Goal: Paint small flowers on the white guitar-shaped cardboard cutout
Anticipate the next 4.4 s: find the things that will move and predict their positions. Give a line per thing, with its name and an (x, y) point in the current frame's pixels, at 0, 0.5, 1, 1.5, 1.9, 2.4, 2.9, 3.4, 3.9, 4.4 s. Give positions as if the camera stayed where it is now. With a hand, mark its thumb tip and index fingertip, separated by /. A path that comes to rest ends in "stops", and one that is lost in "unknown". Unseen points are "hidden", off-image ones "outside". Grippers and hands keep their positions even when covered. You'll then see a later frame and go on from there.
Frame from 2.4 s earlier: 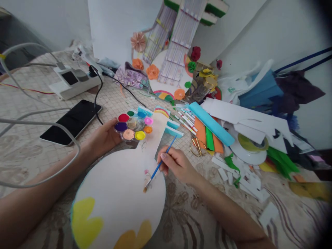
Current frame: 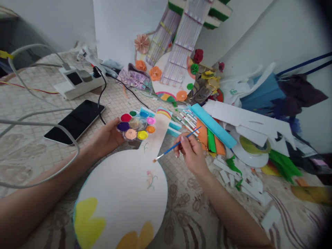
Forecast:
blue paintbrush: (177, 144) (180, 147) (179, 142) (166, 152) (176, 138) (173, 143) (171, 146) (168, 147) (164, 159) (167, 156)
right hand: (179, 138)/(174, 145) (180, 141)/(176, 149) (181, 136)/(177, 141) (166, 142)/(164, 152) (175, 133)/(172, 141) (172, 139)/(168, 146) (171, 141)/(167, 148) (169, 139)/(166, 147) (165, 149)/(163, 158) (168, 149)/(165, 158)

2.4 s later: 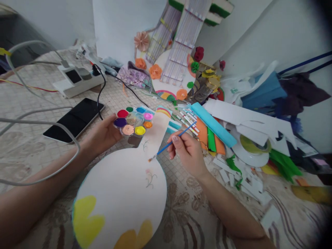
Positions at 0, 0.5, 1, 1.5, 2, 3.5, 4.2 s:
blue paintbrush: (173, 141) (170, 144) (167, 146) (163, 157) (167, 155) (169, 145) (169, 142)
right hand: (171, 137)/(167, 145) (170, 139)/(166, 147) (169, 138)/(165, 146) (164, 148)/(162, 156) (167, 148)/(165, 156) (173, 137)/(169, 145) (173, 136)/(169, 143)

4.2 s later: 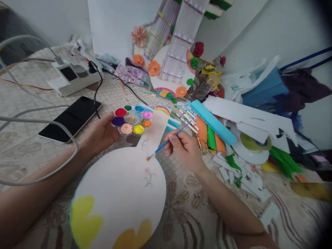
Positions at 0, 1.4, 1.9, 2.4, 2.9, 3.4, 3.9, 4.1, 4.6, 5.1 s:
blue paintbrush: (169, 141) (163, 146) (177, 135) (175, 138) (165, 153) (163, 158) (167, 149) (172, 145) (176, 140) (174, 134)
right hand: (172, 135)/(168, 141) (168, 140)/(164, 146) (175, 133)/(171, 138) (175, 134)/(170, 140) (167, 143)/(164, 151) (164, 149)/(162, 157) (168, 142)/(166, 150) (172, 139)/(169, 147) (176, 134)/(173, 142) (176, 128)/(172, 136)

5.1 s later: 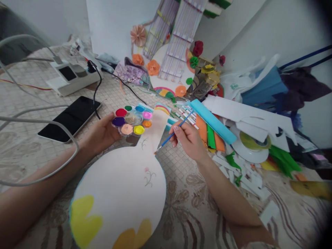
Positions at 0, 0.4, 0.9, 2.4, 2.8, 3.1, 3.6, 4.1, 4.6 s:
blue paintbrush: (174, 133) (176, 129) (176, 130) (181, 128) (180, 130) (171, 136) (172, 138) (157, 149) (170, 135)
right hand: (175, 128)/(172, 136) (175, 123)/(171, 132) (176, 124)/(172, 132) (181, 124)/(176, 129) (177, 127)/(173, 133) (172, 132)/(168, 138) (172, 134)/(167, 140) (164, 139)/(159, 145) (172, 132)/(167, 137)

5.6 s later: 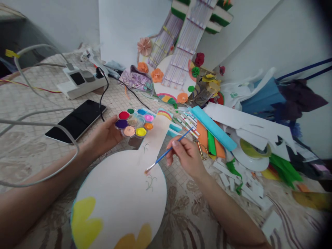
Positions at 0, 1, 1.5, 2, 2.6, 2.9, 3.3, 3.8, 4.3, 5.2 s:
blue paintbrush: (169, 149) (169, 151) (163, 162) (162, 167) (177, 144) (171, 154) (171, 149) (175, 140) (175, 139) (165, 149)
right hand: (171, 143)/(167, 150) (173, 142)/(168, 150) (165, 148)/(163, 158) (162, 154)/(162, 163) (176, 139)/(173, 147) (168, 148)/(168, 155) (171, 142)/(169, 148) (177, 136)/(173, 142) (179, 133)/(174, 139) (168, 147)/(163, 151)

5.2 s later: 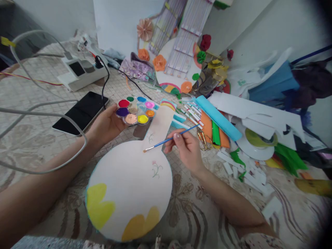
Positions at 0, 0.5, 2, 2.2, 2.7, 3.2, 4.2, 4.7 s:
blue paintbrush: (171, 138) (161, 155) (170, 144) (179, 130) (174, 142) (171, 145) (184, 133) (178, 143)
right hand: (173, 136)/(168, 141) (164, 148)/(159, 154) (171, 135)/(169, 143) (182, 124)/(177, 130) (175, 133)/(172, 141) (173, 135)/(171, 143) (186, 124)/(182, 132) (177, 133)/(176, 142)

